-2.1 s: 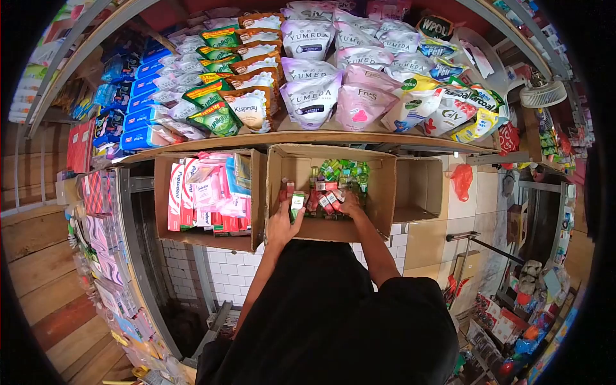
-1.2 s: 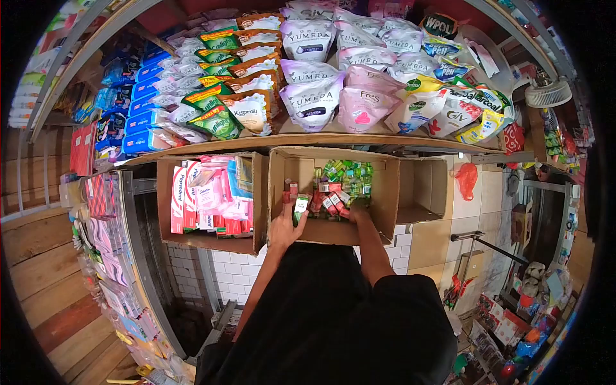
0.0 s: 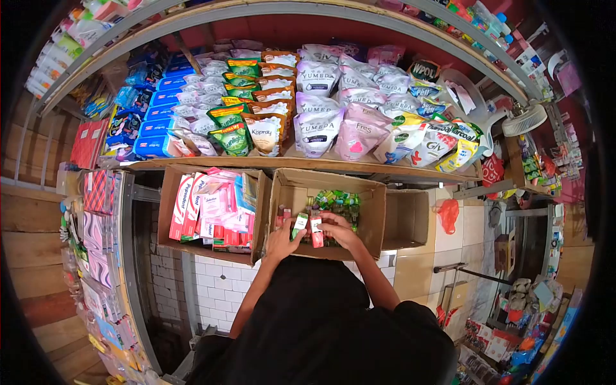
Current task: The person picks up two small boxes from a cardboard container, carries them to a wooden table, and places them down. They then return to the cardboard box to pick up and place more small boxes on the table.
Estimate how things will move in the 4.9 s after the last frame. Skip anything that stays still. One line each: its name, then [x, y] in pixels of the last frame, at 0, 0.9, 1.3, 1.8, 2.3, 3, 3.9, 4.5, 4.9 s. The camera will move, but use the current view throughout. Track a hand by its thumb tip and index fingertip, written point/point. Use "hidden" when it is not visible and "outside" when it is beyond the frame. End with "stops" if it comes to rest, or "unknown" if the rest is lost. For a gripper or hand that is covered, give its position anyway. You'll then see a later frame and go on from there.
small green and white box: [299, 226] [311, 248] [302, 292] [293, 352] outside outside outside outside outside
small red and white box: [317, 232] [324, 243] [311, 276] [299, 333] [326, 378] outside outside stops
left hand: [305, 231]/[294, 220] [320, 252]/[309, 242] [312, 287]/[298, 282] [305, 343]/[290, 339] outside/[324, 384] outside outside stops
right hand: [320, 226]/[317, 217] [326, 238]/[322, 227] [315, 277]/[304, 263] [300, 337]/[286, 327] [328, 384]/[314, 380] outside outside stops

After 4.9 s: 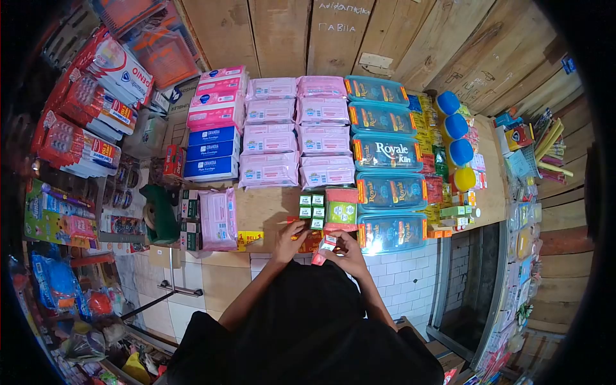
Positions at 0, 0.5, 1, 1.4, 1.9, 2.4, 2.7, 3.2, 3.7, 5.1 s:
small red and white box: [324, 249] [321, 250] [296, 239] [283, 225] [292, 203] stops
left hand: [308, 233]/[303, 222] [308, 235]/[304, 225] [299, 258]/[288, 235] [281, 235]/[276, 220] [287, 214]/[284, 196] [290, 215]/[286, 199] [290, 217]/[285, 197] [294, 216]/[284, 197] [295, 217]/[285, 195] [312, 296]/[307, 292]
right hand: [322, 252]/[328, 237] [319, 254]/[325, 239] [294, 243]/[307, 227] [280, 235]/[285, 215] [292, 211]/[290, 192] [293, 212]/[293, 192] [295, 220]/[297, 190] [313, 235]/[316, 204] [317, 238]/[323, 210] [333, 304]/[334, 309]

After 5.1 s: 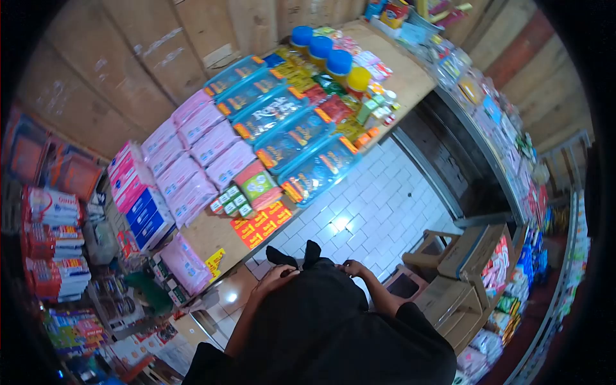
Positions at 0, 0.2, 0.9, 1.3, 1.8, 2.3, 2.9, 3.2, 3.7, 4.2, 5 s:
small red and white box: hidden hidden hidden hidden hidden [431, 315] [431, 315] [431, 315] [431, 315] [427, 312] [464, 312]
left hand: [297, 272]/[294, 271] [317, 269]/[308, 269] [359, 229]/[347, 228] [359, 212]/[352, 207] [377, 224]/[371, 218] [407, 247]/[404, 242] [466, 289]/[464, 285] [478, 309]/[476, 306] [470, 309]/[471, 309] [467, 307]/[469, 307] [467, 311]/[465, 306]
right hand: [334, 266]/[342, 269] [350, 279]/[355, 286] [348, 282]/[347, 285] [353, 271]/[352, 276] [353, 284]/[353, 286] [395, 295]/[391, 298] [435, 293]/[430, 295] [470, 300]/[465, 298] [434, 313]/[431, 316] [425, 314]/[427, 318] [463, 313]/[459, 312]

